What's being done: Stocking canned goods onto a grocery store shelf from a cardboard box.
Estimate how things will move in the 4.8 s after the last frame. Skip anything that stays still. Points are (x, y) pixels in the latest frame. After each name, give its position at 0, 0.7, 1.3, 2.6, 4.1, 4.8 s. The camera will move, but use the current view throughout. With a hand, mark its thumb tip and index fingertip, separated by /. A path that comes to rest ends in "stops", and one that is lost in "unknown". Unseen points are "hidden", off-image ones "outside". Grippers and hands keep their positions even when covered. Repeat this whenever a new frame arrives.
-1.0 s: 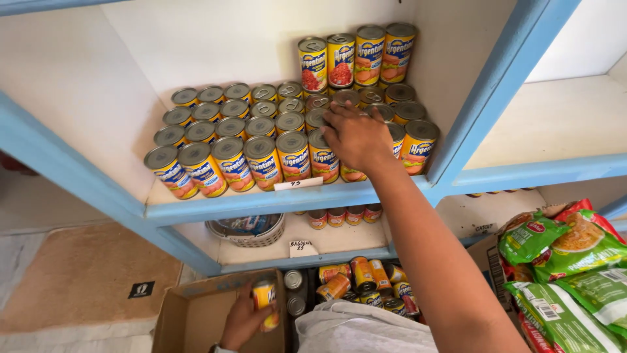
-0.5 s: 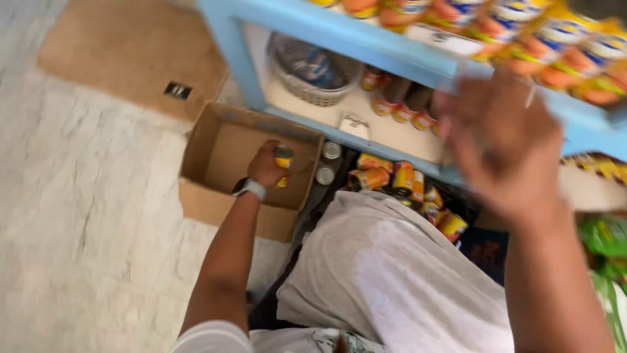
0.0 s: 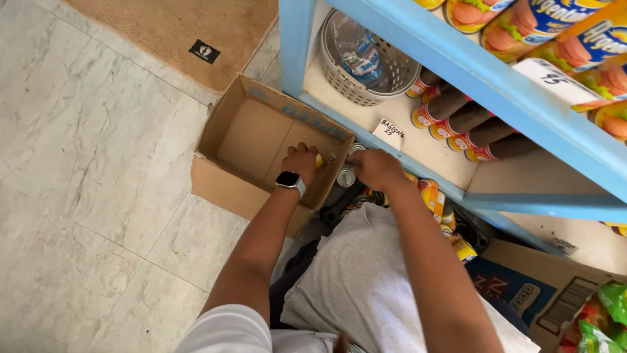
yellow Argentina meat loaf can: (345, 179) (371, 172) (418, 158) outside outside outside
left hand: (311, 162)/(311, 154) (354, 175)/(354, 169) (403, 186)/(390, 141) outside outside outside
right hand: (355, 173)/(347, 163) (389, 149)/(381, 141) (435, 164)/(438, 121) outside outside outside

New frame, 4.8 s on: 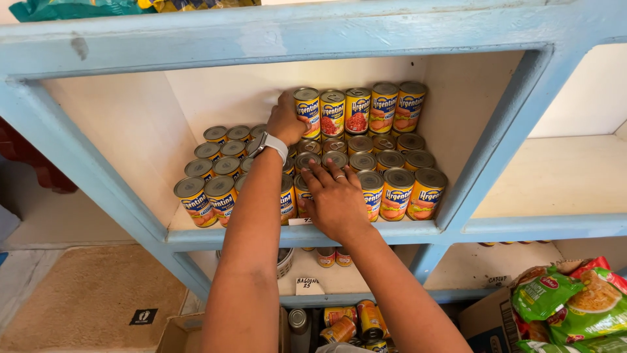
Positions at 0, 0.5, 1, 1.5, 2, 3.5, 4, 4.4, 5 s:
yellow Argentina meat loaf can: hidden hidden hidden hidden hidden outside (292, 334) (297, 178) (284, 124)
left hand: (310, 126)/(282, 90) (314, 132)/(286, 95) (314, 137)/(287, 97) (316, 140)/(290, 102) (313, 139)/(281, 96) outside/(266, 352) (288, 343)/(298, 305) (299, 202)/(297, 155) (293, 137)/(272, 97)
right hand: (303, 199)/(306, 168) (302, 201)/(305, 168) (302, 200)/(303, 168) (303, 203)/(303, 169) (304, 205)/(303, 172) (320, 241)/(323, 209) (315, 223)/(317, 187) stops

